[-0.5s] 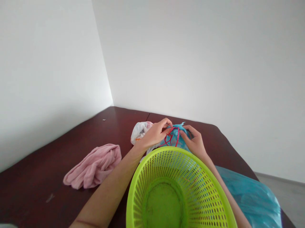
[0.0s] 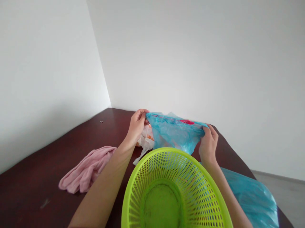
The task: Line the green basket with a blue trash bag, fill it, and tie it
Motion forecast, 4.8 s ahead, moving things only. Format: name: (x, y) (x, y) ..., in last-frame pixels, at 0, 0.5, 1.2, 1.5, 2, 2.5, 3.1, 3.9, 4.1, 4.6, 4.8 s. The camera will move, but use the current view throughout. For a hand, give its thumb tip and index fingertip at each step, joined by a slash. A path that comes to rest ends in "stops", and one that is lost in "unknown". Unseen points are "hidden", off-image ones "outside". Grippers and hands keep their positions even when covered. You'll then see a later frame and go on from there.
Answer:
blue trash bag with red drawstring: (175, 132) (179, 135) (167, 132) (168, 130) (176, 134) (178, 134) (175, 132) (172, 132) (175, 132) (182, 129) (180, 126)
left hand: (148, 113)/(149, 113) (153, 127)/(155, 123) (153, 118)/(153, 106) (142, 111)/(144, 105) (138, 120)/(149, 117) (141, 123)/(153, 120) (140, 119)/(149, 107) (140, 119)/(151, 120) (145, 118)/(154, 118) (149, 125)/(157, 111) (151, 122)/(153, 108)

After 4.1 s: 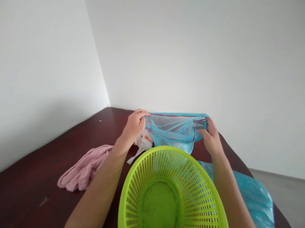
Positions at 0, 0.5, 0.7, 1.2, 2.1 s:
blue trash bag with red drawstring: (173, 131) (180, 128) (179, 125) (170, 122) (179, 122)
left hand: (143, 117)/(152, 117) (148, 124)/(155, 110) (149, 121)/(151, 107) (149, 117)/(145, 105) (157, 122)/(149, 103)
right hand: (199, 129)/(200, 118) (204, 128)/(216, 114) (199, 130)/(214, 114) (192, 131)/(205, 115) (192, 130)/(223, 116)

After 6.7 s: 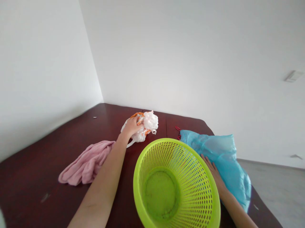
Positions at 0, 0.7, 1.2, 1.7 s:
crumpled white and orange plastic bag: (147, 122) (160, 122) (165, 126) (167, 130)
left hand: (143, 124)/(142, 120) (158, 127)/(158, 121) (164, 134)/(163, 123) (148, 130)/(147, 129)
right hand: (200, 172)/(196, 158) (199, 167)/(195, 155) (206, 197)/(204, 186) (211, 183)/(208, 184)

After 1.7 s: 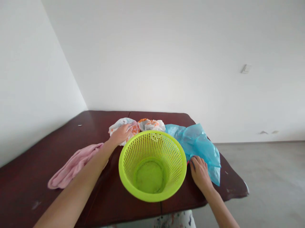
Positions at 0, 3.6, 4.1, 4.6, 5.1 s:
blue trash bag with red drawstring: (188, 136) (153, 110) (159, 139) (155, 153) (154, 150)
white plastic bag with orange print: (124, 129) (96, 155) stops
left hand: (134, 128)/(133, 127) (80, 67)/(99, 79) (118, 117)/(124, 113) (135, 141)/(133, 136) (130, 135)/(125, 133)
right hand: (191, 161)/(190, 163) (190, 54)/(172, 78) (185, 116)/(183, 124) (174, 133)/(177, 141) (179, 134)/(180, 139)

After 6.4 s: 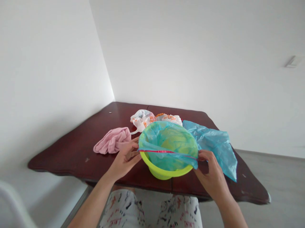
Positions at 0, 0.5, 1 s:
left hand: (141, 155)/(141, 152) (147, 158)/(144, 160) (156, 169)/(155, 166)
right hand: (195, 162)/(197, 158) (194, 161)/(197, 157) (193, 168)/(194, 159)

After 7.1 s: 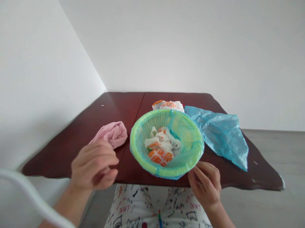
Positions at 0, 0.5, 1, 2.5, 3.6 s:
blue trash bag with red drawstring: (176, 146) (173, 145) (165, 145) (160, 136) (161, 123)
left hand: (122, 168)/(121, 168) (135, 157)/(137, 159) (132, 147)/(133, 147) (134, 108)/(130, 121) (133, 92)/(125, 105)
right hand: (191, 168)/(191, 166) (192, 168)/(188, 170) (189, 157)/(189, 164) (197, 128)/(196, 133) unknown

